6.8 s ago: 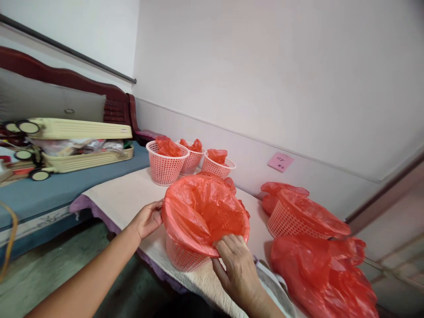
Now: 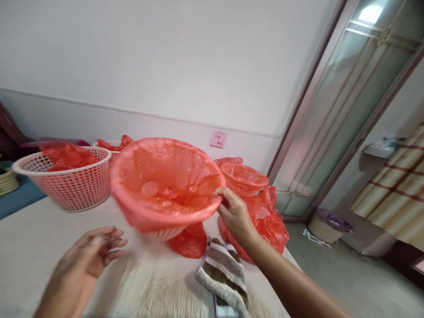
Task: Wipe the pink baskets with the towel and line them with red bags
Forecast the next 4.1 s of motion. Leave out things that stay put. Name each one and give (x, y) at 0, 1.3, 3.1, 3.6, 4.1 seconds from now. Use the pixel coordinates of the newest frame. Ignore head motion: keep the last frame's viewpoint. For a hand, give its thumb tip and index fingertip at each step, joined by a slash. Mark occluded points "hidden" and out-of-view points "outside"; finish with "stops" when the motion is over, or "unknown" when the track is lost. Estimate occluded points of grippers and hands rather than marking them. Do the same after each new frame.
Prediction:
pink plastic basket: (166, 194) (198, 172) (191, 171) stops
red plastic bag: (167, 181) (199, 160) (196, 162) stops
red plastic bag: hidden (155, 151) (155, 151) (155, 151) (158, 161)
left hand: (118, 234)/(120, 232) (150, 257)/(151, 261) unknown
right hand: (216, 202)/(212, 199) (205, 171)/(208, 166) (157, 216)/(154, 218) (159, 163)/(157, 157) (155, 179)/(158, 178)

